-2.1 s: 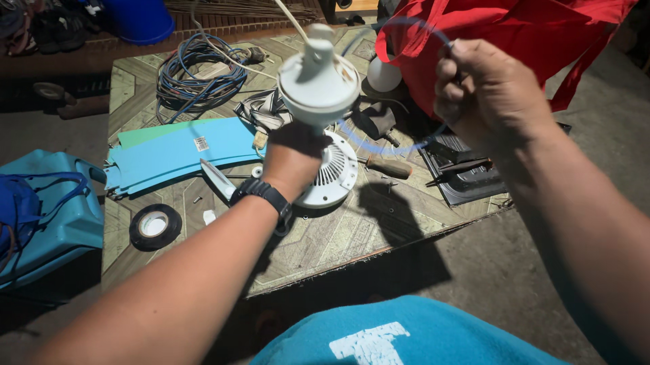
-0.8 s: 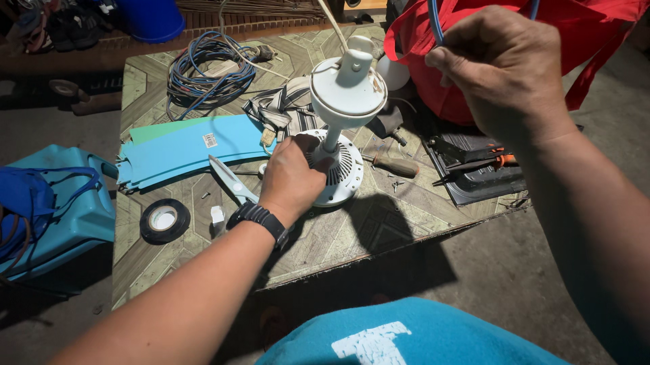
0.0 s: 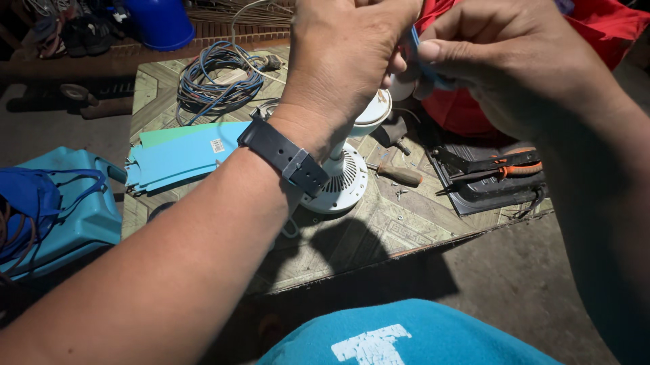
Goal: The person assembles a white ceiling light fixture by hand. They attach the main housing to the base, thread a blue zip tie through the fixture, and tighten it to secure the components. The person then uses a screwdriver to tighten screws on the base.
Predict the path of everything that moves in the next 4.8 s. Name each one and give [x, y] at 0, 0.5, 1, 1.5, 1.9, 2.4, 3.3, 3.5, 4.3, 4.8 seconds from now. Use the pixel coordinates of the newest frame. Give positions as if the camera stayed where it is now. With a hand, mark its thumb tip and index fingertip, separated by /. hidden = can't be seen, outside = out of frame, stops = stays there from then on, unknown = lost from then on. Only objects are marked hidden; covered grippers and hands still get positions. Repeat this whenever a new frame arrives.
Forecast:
white ceiling fan motor fixture: [341, 150] [341, 150] [341, 150] [339, 138] [337, 130] [323, 128] [327, 120] [329, 95] [339, 99] [330, 110]
thin blue plastic ring: [421, 49] [440, 50] [434, 92] [410, 150] [420, 164] [383, 177] [408, 167] [418, 145] [364, 175] [333, 192]
left hand: outside/[414, 27] outside/[436, 29] [350, 189]/[330, 187] [342, 167]/[330, 154] [341, 149]/[328, 135] [337, 133]/[320, 118] [341, 119]/[323, 117] [339, 88]/[324, 86] [347, 92]/[335, 97] [342, 108]/[330, 110]
right hand: [429, 46]/[420, 55] [454, 63]/[441, 62] [491, 81]/[480, 86] [460, 140]/[453, 144] [471, 158]/[464, 162] [425, 170]/[421, 173] [453, 159]/[449, 162] [466, 149]/[461, 150] [381, 144]/[379, 145] [371, 163]/[368, 162]

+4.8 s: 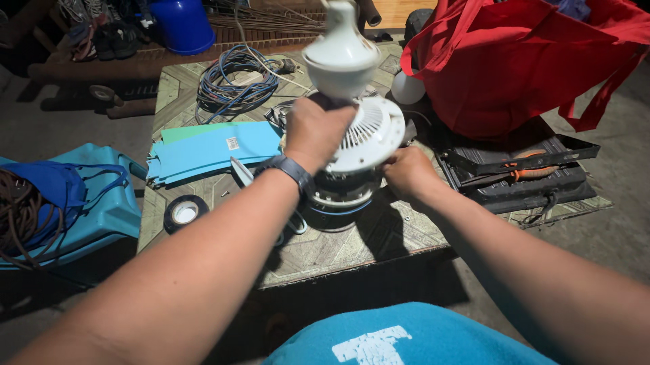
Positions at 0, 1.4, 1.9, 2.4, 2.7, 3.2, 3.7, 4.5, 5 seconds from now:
white ceiling fan motor fixture: [343, 112] [365, 138] [357, 139] [351, 141] [352, 141] [353, 140] [348, 139] [344, 144] [352, 140]
thin blue plastic ring: [343, 193] [344, 162] hidden hidden hidden hidden hidden hidden hidden
left hand: [355, 109]/[343, 111] [310, 147]/[306, 136] [310, 162]/[304, 172] [302, 170]/[298, 176] [298, 171]/[295, 176] [295, 169]/[292, 172] [294, 169]/[291, 170] [296, 166]/[295, 168] [297, 164]/[296, 164]
right hand: [382, 164]/[378, 163] [385, 166]/[382, 170] [387, 177]/[381, 181] stops

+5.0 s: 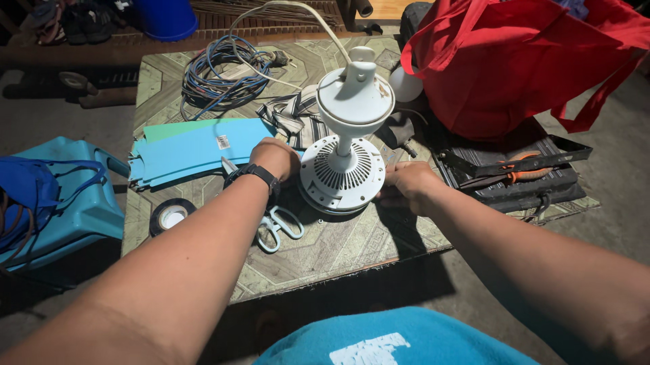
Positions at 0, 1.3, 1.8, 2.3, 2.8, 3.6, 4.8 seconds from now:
right hand: [379, 175]/[377, 178] [382, 162]/[378, 163] [369, 175]/[371, 157] [340, 181]/[353, 147] [339, 159]/[347, 136] [342, 163]/[345, 137] [344, 175]/[344, 147]

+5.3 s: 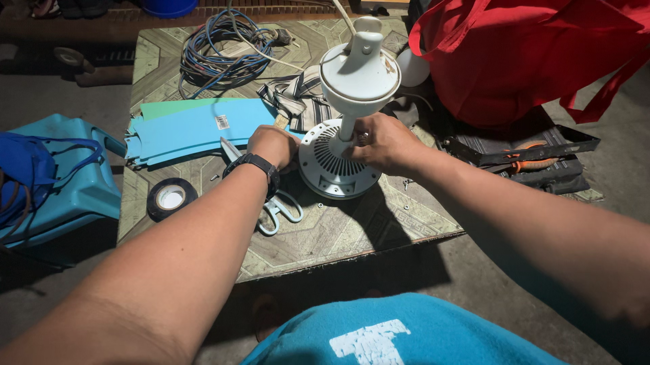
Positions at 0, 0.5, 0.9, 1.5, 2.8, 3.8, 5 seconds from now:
left hand: [291, 155]/[289, 156] [303, 145]/[288, 155] [306, 148]/[287, 152] [307, 144]/[297, 151] [305, 139]/[303, 141] [302, 143]/[301, 146] [289, 148]/[290, 154]
right hand: [344, 157]/[344, 142] [342, 158]/[345, 142] [343, 160]/[352, 141] [352, 162]/[360, 133] [422, 179]/[419, 174] [400, 188]/[410, 185] [405, 186]/[412, 181]

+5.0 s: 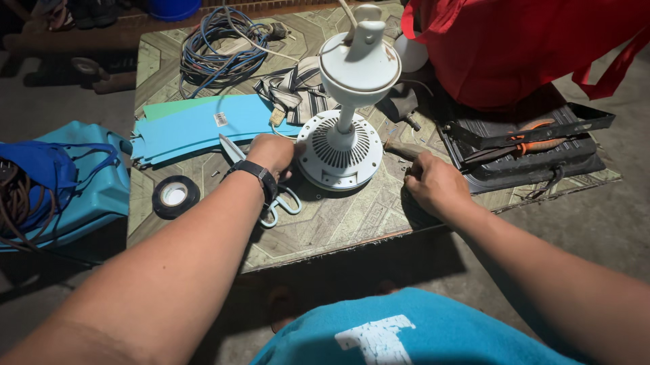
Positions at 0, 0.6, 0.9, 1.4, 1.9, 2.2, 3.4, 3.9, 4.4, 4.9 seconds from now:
small metal screw: hidden [419, 174] hidden hidden hidden [424, 160] hidden hidden hidden [382, 165]
left hand: [290, 146]/[291, 152] [306, 151]/[301, 160] [304, 151]/[304, 153] [301, 151]/[306, 148] [311, 157]/[310, 150] stops
right hand: [409, 180]/[417, 174] [420, 178]/[425, 171] [367, 180]/[386, 126] [360, 186]/[378, 139] [361, 189]/[377, 143] [418, 165]/[423, 151] [376, 180]/[379, 157] [371, 175]/[362, 160] [373, 178]/[363, 166] [382, 173]/[378, 160]

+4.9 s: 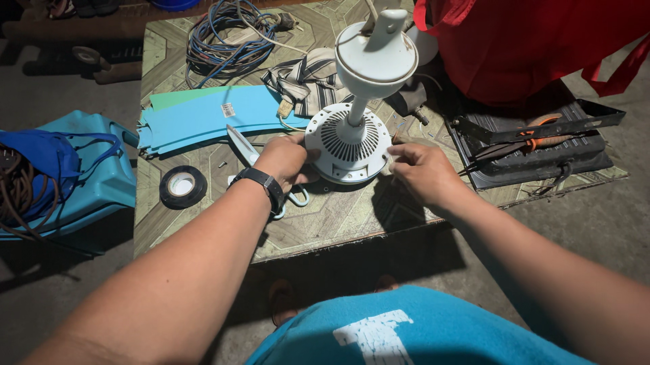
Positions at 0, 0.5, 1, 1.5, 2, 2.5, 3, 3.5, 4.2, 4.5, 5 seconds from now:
wooden-handled screwdriver: [414, 143] [414, 143] [414, 143] [414, 143] [414, 143] [414, 143] [414, 143] [414, 143] [414, 143] [411, 140] [404, 165]
small metal screw: [391, 159] [366, 161] [357, 172] hidden hidden hidden hidden hidden [359, 175] [359, 175] hidden
right hand: [392, 168]/[387, 154] [368, 163]/[367, 163] [369, 181]/[362, 171] [360, 177]/[358, 175] [357, 179]/[356, 174] [359, 180]/[357, 178] [356, 182]/[357, 177] [354, 182]/[356, 181] [374, 169]/[379, 163] [421, 145]/[419, 122] [425, 147]/[429, 132]

